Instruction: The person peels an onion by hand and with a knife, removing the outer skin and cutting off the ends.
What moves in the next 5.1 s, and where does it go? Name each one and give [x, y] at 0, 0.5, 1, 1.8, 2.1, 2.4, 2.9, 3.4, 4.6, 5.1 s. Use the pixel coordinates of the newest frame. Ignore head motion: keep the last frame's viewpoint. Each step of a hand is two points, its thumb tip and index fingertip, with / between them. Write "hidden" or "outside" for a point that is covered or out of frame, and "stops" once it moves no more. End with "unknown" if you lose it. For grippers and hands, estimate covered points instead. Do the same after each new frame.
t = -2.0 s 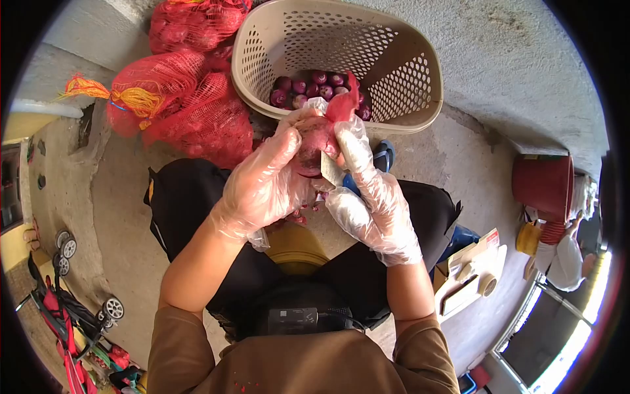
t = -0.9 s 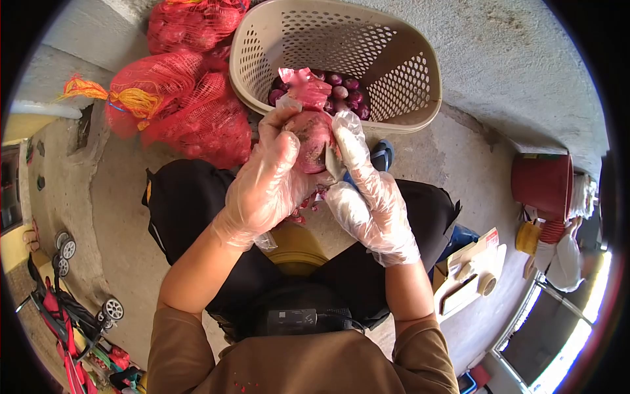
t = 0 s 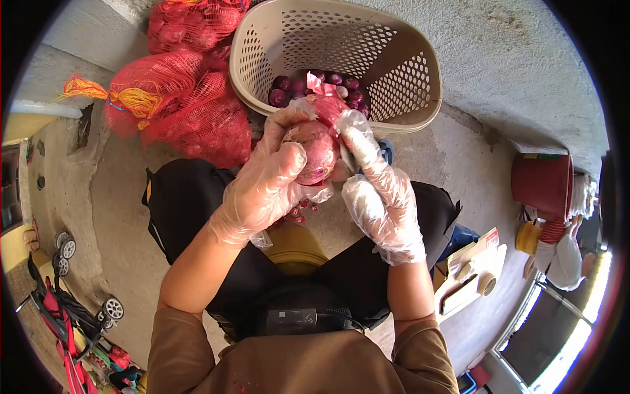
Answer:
small knife with blue handle: [352, 167] [364, 178] [360, 173] [350, 175] [351, 174] [357, 164] [357, 178] [358, 166] [353, 172] [347, 170]
left hand: [289, 141]/[313, 108] [306, 183]/[300, 115] [304, 186]/[320, 117] [326, 186]/[322, 118] [329, 188]/[323, 117] [327, 190]/[327, 116] [320, 186]/[319, 106] [303, 174]/[316, 105] [305, 181]/[318, 113] [323, 169]/[319, 111]
right hand: [347, 186]/[343, 130] [360, 194]/[364, 122] [360, 194]/[346, 135] [348, 198]/[340, 135] [347, 193]/[339, 135] [356, 187]/[351, 131] [351, 194]/[359, 121] [355, 184]/[353, 132] [351, 190]/[345, 133] [348, 184]/[342, 130]

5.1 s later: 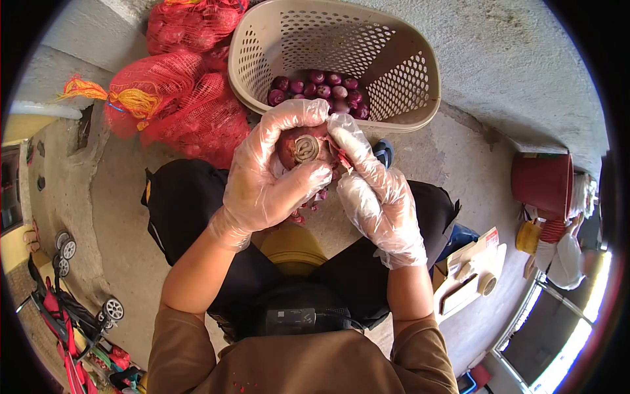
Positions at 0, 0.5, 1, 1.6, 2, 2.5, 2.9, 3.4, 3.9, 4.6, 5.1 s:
large red onion: [304, 148] [297, 138] [306, 146] [301, 142] [273, 125] [305, 152] [290, 130] [304, 135] [304, 142] [299, 134] [301, 147]
small knife with blue handle: [344, 169] [361, 166] [342, 168] [373, 156] [357, 166] [341, 186] [342, 166] [339, 171] [347, 162] [336, 181] [345, 173]
left hand: [319, 168]/[315, 110] [299, 155]/[299, 95] [319, 175]/[309, 111] [307, 171]/[294, 101] [273, 131]/[273, 92] [309, 160]/[316, 126] [271, 113]/[296, 99] [294, 129]/[304, 99] [300, 136]/[307, 101] [297, 139]/[299, 98] [309, 175]/[311, 114]
right hand: [344, 183]/[338, 130] [355, 184]/[356, 121] [344, 187]/[338, 127] [360, 180]/[363, 126] [345, 189]/[346, 130] [328, 210]/[340, 147] [338, 186]/[353, 122] [339, 191]/[342, 125] [344, 186]/[342, 127] [336, 199]/[341, 130] [347, 193]/[348, 129]

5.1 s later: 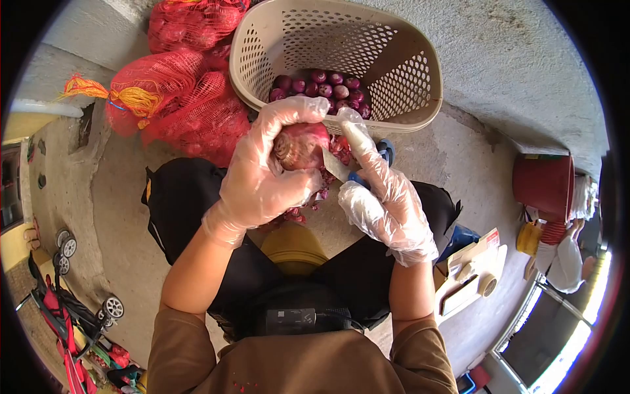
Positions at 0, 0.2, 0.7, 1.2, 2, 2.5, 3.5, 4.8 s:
large red onion: [301, 147] [304, 145] [307, 153] [306, 146] [300, 137] [290, 129] [315, 158] [322, 164]
small knife with blue handle: [345, 173] [346, 171] [342, 169] [359, 161] [378, 146] [375, 151] [402, 151] [389, 155]
left hand: [309, 175]/[311, 113] [307, 170]/[305, 106] [309, 170]/[322, 111] [298, 176]/[304, 99] [306, 170]/[300, 101] [288, 145]/[291, 92] [286, 135]/[322, 125] [333, 177]/[343, 142]
right hand: [347, 193]/[349, 128] [349, 190]/[348, 128] [345, 186]/[338, 130] [365, 179]/[342, 135] [383, 162]/[370, 116] [381, 175]/[364, 127] [348, 192]/[390, 103] [335, 203]/[368, 115]

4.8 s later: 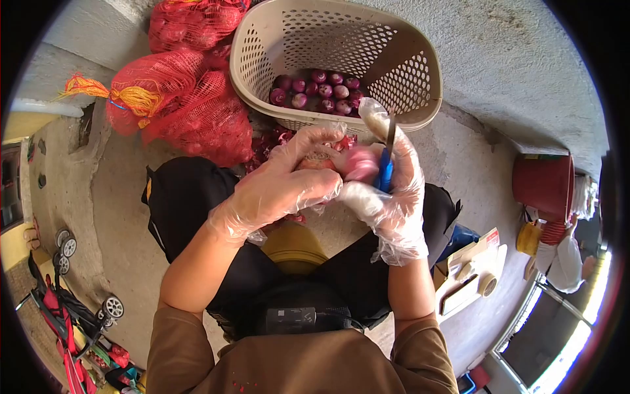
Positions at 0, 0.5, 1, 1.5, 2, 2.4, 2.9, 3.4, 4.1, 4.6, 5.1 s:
large red onion: [321, 163] [324, 169] [316, 147] [316, 146] [312, 145] [297, 135] [303, 149] [315, 158] [303, 141] [293, 132] [304, 130]
small knife with blue handle: [388, 154] [387, 158] [378, 174] [398, 154] [402, 153] [354, 156] [348, 167] [349, 174] [334, 189] [342, 194] [352, 178]
left hand: [332, 176]/[343, 141] [323, 157]/[340, 135] [307, 131]/[327, 121] [302, 137]/[320, 109] [309, 150]/[313, 108] [273, 111]/[303, 91] [286, 120]/[317, 111] [306, 131]/[327, 115] [286, 119]/[307, 107] [277, 120]/[303, 102] [308, 150]/[303, 97]
right hand: [334, 201]/[366, 113] [341, 198]/[373, 117] [332, 223]/[352, 146] [347, 195]/[383, 118] [354, 185]/[376, 129] [351, 182]/[353, 132] [339, 189]/[340, 132] [335, 189]/[339, 130] [327, 216]/[321, 174] [325, 215]/[319, 173] [349, 197]/[344, 139]

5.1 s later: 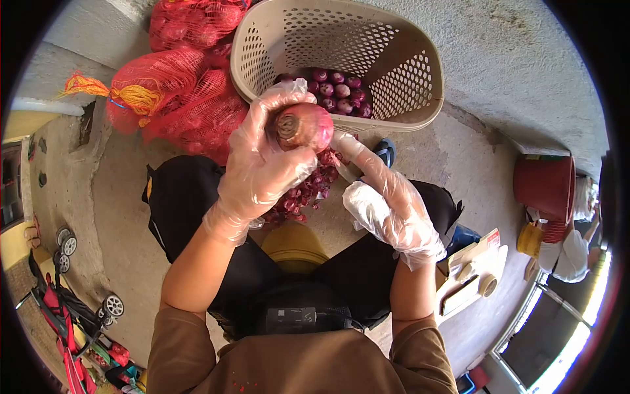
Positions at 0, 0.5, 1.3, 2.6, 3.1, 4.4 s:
large red onion: [304, 129] [314, 140] [308, 146] [297, 136] [292, 127] [311, 137]
small knife with blue handle: [352, 178] [350, 179] [342, 182] [324, 180] [341, 177] [346, 160]
left hand: [308, 150]/[303, 96] [333, 172]/[321, 104] [338, 194]/[310, 108] [246, 102]/[306, 103] [250, 100]/[296, 94] [324, 159]/[319, 105]
right hand: [349, 198]/[345, 139] [404, 212]/[350, 135] [389, 203]/[335, 145] [331, 199]/[321, 139] [340, 193]/[342, 131] [347, 181]/[346, 123]

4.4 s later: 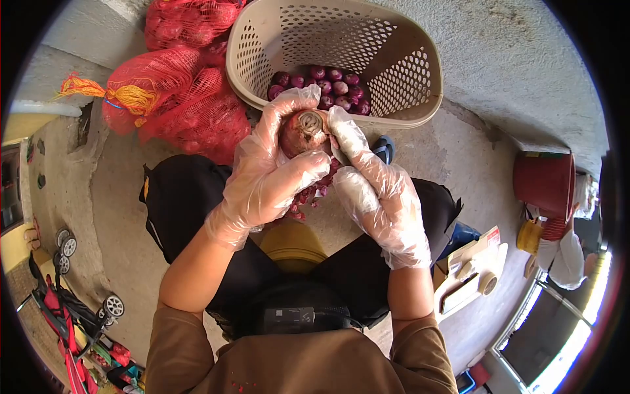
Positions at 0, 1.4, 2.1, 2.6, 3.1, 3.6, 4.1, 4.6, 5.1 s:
small knife with blue handle: [342, 159] [367, 140] [353, 160] [372, 140] [347, 174] [348, 167] [360, 157] [347, 167] [353, 153]
left hand: [319, 158]/[313, 102] [315, 173]/[314, 101] [309, 172]/[311, 100] [290, 167]/[312, 98] [320, 173]/[305, 98] [325, 177]/[308, 99] [318, 170]/[303, 99] [328, 178]/[309, 98] [321, 170]/[306, 94]
right hand: [343, 180]/[341, 120] [368, 162]/[365, 110] [346, 183]/[351, 112] [368, 163]/[368, 104] [339, 195]/[356, 110] [339, 184]/[347, 113] [357, 177]/[361, 114] [339, 186]/[348, 113] [347, 181]/[346, 122]

